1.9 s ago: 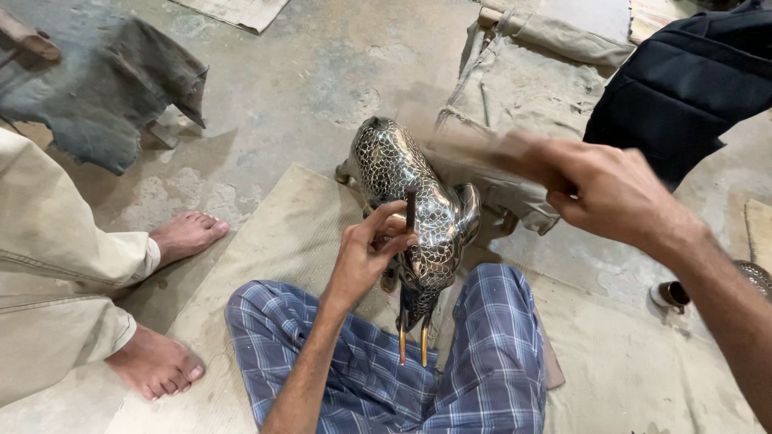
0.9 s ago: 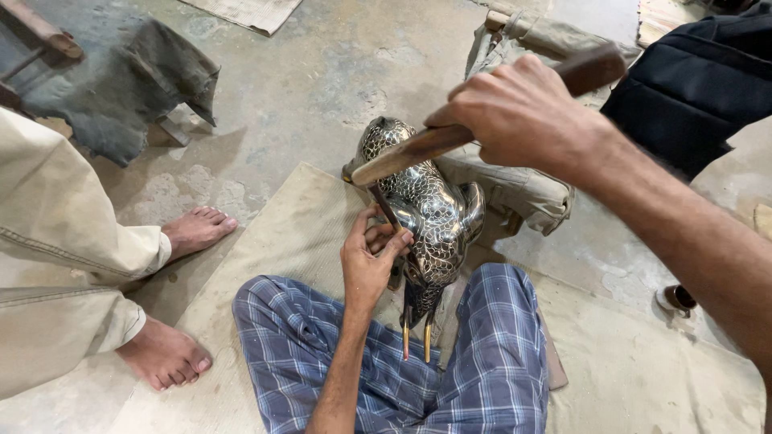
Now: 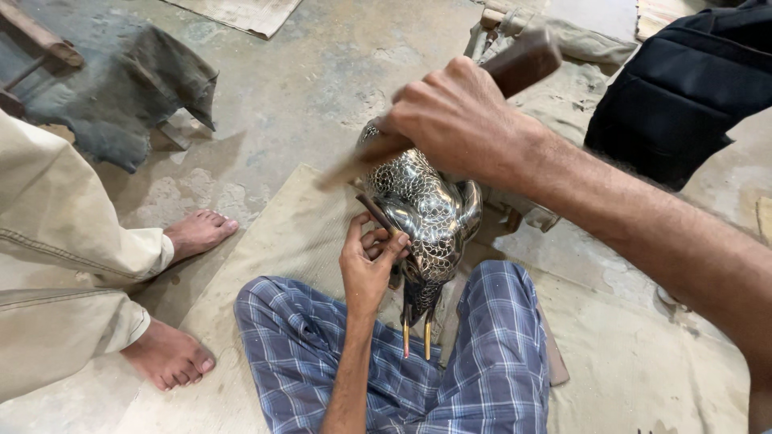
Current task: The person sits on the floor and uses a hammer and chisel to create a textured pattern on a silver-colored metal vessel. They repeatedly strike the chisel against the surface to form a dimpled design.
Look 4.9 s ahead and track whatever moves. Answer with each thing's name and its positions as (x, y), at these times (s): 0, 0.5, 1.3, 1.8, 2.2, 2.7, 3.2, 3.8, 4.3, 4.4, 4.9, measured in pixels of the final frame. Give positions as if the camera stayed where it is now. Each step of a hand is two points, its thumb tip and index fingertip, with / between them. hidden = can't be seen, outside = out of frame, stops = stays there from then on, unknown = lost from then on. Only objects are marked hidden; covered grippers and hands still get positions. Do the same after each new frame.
long wooden mallet stick: (440, 111) (427, 128) (533, 181) (518, 189) (432, 174) (426, 175) (465, 170) (422, 183) (476, 186) (479, 192) (537, 206)
small dark metal chisel: (380, 219) (377, 220) (393, 244) (379, 260) (377, 262) (374, 263) (370, 264) (375, 261) (389, 249) (393, 245) (426, 250)
left hand: (402, 236)/(380, 213) (402, 238)/(379, 217) (404, 246)/(391, 226) (403, 268)/(375, 249) (400, 268)/(371, 252) (401, 268)/(369, 257) (396, 265)/(363, 256) (400, 266)/(367, 254) (408, 263)/(386, 237) (410, 263)/(391, 236) (418, 267)/(421, 241)
right hand: (442, 120)/(401, 115) (432, 118)/(386, 120) (530, 183)/(479, 160) (505, 199)/(462, 172) (420, 210)/(374, 188) (394, 213)/(346, 184) (442, 199)/(426, 178) (387, 221)/(356, 185) (458, 225)/(413, 171) (489, 199)/(439, 167) (549, 226)/(512, 188)

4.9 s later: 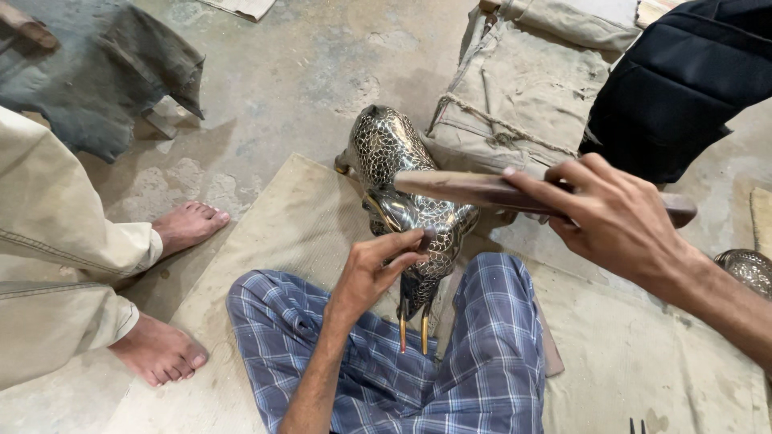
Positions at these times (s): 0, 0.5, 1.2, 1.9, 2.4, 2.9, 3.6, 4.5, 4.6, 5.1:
long wooden mallet stick: (540, 197) (542, 218) (525, 178) (522, 158) (443, 148) (427, 146) (467, 138) (451, 148) (422, 164) (504, 161)
small dark metal chisel: (426, 241) (419, 243) (410, 245) (380, 244) (366, 247) (370, 248) (368, 242) (378, 236) (378, 236) (389, 231)
left hand: (417, 258)/(421, 232) (420, 265)/(427, 252) (410, 259)/(407, 229) (400, 258)/(380, 238) (393, 254)/(368, 239) (395, 256)/(369, 242) (394, 252)/(364, 236) (402, 248)/(377, 226) (403, 249)/(375, 227) (408, 250)/(383, 222)
right hand: (552, 217)/(515, 178) (550, 215)/(521, 203) (528, 188)/(478, 163) (494, 182)/(420, 163) (427, 171)/(377, 144) (396, 191)/(378, 162) (445, 177)/(455, 158) (429, 173)/(381, 151) (443, 170)/(392, 142) (485, 182)/(437, 150)

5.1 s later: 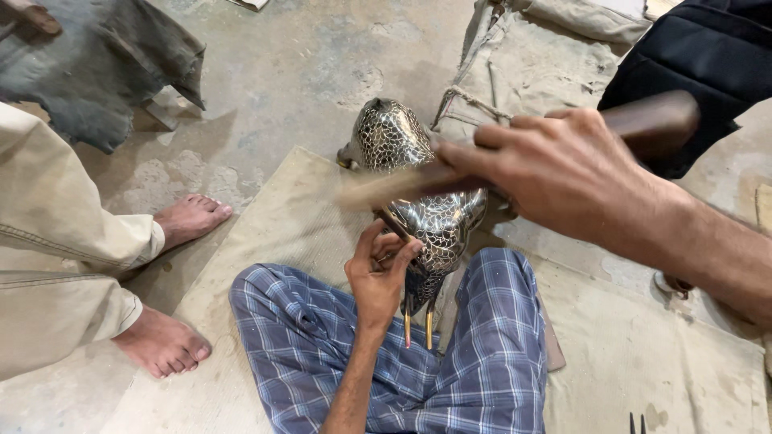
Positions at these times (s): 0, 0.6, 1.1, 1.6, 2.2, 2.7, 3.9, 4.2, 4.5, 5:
long wooden mallet stick: (516, 157) (535, 174) (545, 200) (516, 168) (530, 147) (513, 145) (427, 132) (421, 130) (410, 132) (371, 143)
small dark metal chisel: (396, 227) (433, 231) (431, 236) (419, 230) (391, 235) (378, 233) (375, 244) (389, 241) (373, 238) (377, 236)
left hand: (415, 246)/(389, 217) (422, 251)/(430, 222) (426, 254)/(434, 229) (419, 248)/(416, 219) (411, 246)/(393, 228) (401, 245)/(376, 225) (403, 250)/(377, 239) (404, 247)/(378, 232) (403, 245)/(372, 230) (405, 245)/(378, 228)
right hand: (495, 177)/(447, 145) (557, 215)/(546, 151) (548, 213)/(547, 165) (540, 199)/(518, 132) (513, 165)/(445, 147) (488, 160)/(440, 140) (420, 176)/(402, 154) (407, 188)/(390, 169) (394, 173)/(355, 148) (360, 153)/(310, 131)

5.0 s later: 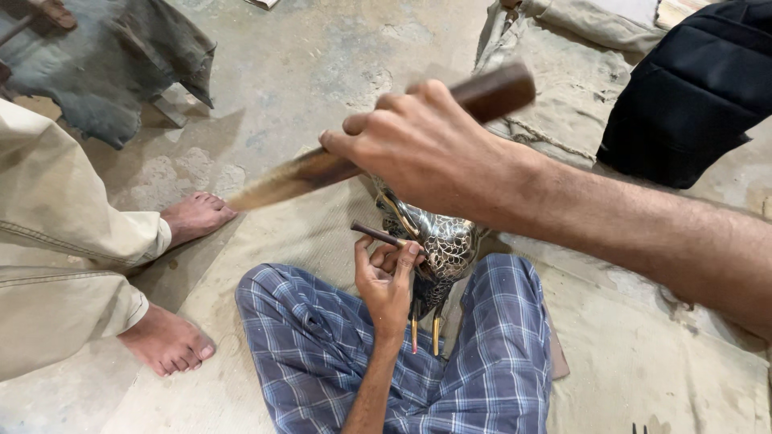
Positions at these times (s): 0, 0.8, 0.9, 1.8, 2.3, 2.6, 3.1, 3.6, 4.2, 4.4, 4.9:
long wooden mallet stick: (384, 145) (417, 138) (482, 134) (560, 178) (565, 204) (576, 187) (551, 154) (520, 137) (462, 103) (470, 103) (470, 111)
small dark metal chisel: (384, 237) (389, 232) (393, 231) (434, 231) (433, 238) (432, 243) (410, 226) (393, 220) (388, 224) (388, 225) (383, 228)
left hand: (411, 247)/(385, 230) (415, 246)/(392, 228) (420, 247)/(400, 229) (430, 250)/(434, 217) (430, 255)/(437, 238) (428, 256)/(433, 234) (425, 249)/(419, 223) (416, 243)/(397, 217) (415, 243)/(396, 221) (414, 243)/(393, 224) (409, 240)/(382, 223)
right hand: (373, 153)/(324, 130) (447, 132)/(380, 118) (465, 144)/(420, 145) (551, 185)/(515, 156) (564, 208)/(539, 193) (575, 191)/(536, 176) (542, 160)/(501, 136) (520, 134)/(458, 129) (449, 102)/(396, 103) (447, 107)/(408, 114) (458, 125)/(444, 116)

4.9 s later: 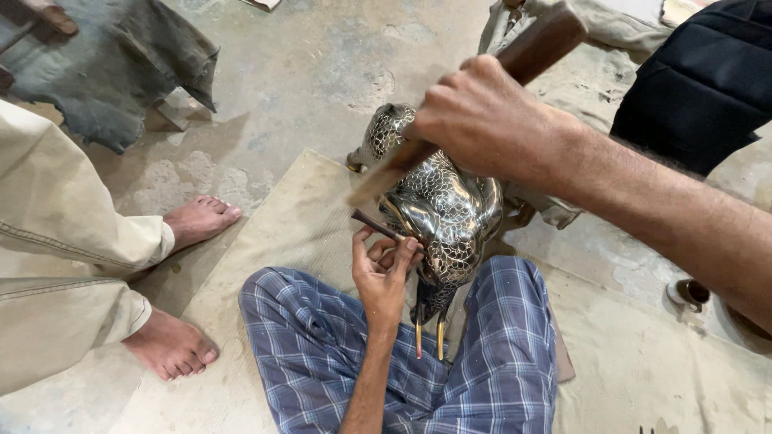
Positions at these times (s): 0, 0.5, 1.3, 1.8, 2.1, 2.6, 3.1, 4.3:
long wooden mallet stick: (468, 111) (446, 109) (558, 165) (559, 188) (580, 192) (567, 184) (555, 160) (543, 188)
small dark metal chisel: (384, 230) (387, 230) (431, 225) (440, 239) (437, 233) (412, 217) (418, 215) (377, 264)
left hand: (410, 242)/(383, 225) (412, 241)/(389, 224) (429, 248)/(430, 217) (428, 254)/(438, 226) (428, 253)/(431, 221) (424, 240)/(407, 205) (427, 241)/(413, 205) (374, 265)/(395, 272)
right hand: (457, 125)/(442, 116) (416, 137)/(417, 123) (548, 166)/(502, 146) (578, 211)/(562, 162) (579, 197)/(545, 176) (556, 198)/(519, 163) (555, 169)/(512, 136) (533, 219)/(528, 170)

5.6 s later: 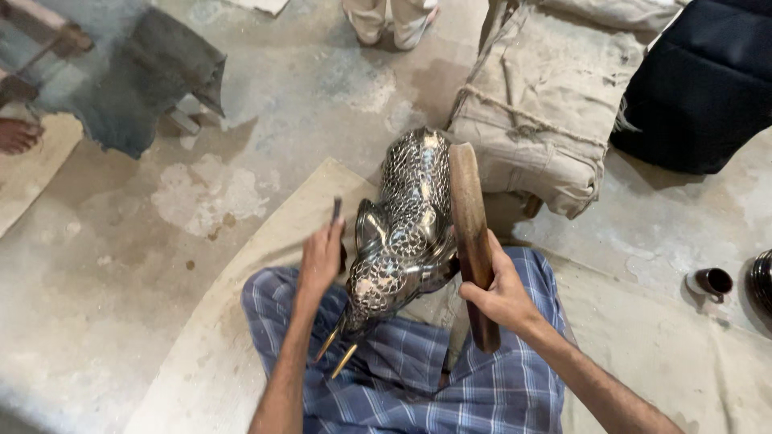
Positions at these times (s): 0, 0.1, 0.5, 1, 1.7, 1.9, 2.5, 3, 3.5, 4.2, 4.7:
long wooden mallet stick: (474, 247) (479, 255) (504, 291) (472, 264) (438, 224) (430, 230) (406, 220) (438, 199) (507, 241) (564, 320) (513, 258)
small dark metal chisel: (334, 222) (324, 212) (319, 299) (339, 282) (339, 297) (340, 300) (353, 281) (378, 266) (391, 275) (440, 305) (350, 286)
left hand: (334, 221)/(345, 244) (321, 216)/(337, 236) (329, 299)/(318, 282) (364, 294)/(318, 268) (368, 301)/(327, 287) (367, 303)/(326, 287) (373, 297)/(341, 272) (386, 292)/(371, 254) (392, 296)/(387, 257) (403, 306)/(445, 289) (371, 302)/(341, 273)
right hand: (463, 291)/(462, 228) (467, 294)/(474, 225) (481, 335)/(489, 286) (492, 321)/(485, 278) (455, 230)/(395, 210) (413, 246)/(348, 218) (434, 227)/(374, 189) (481, 247)/(447, 169) (516, 259)/(482, 215) (531, 306)/(565, 274) (522, 274)/(472, 236)

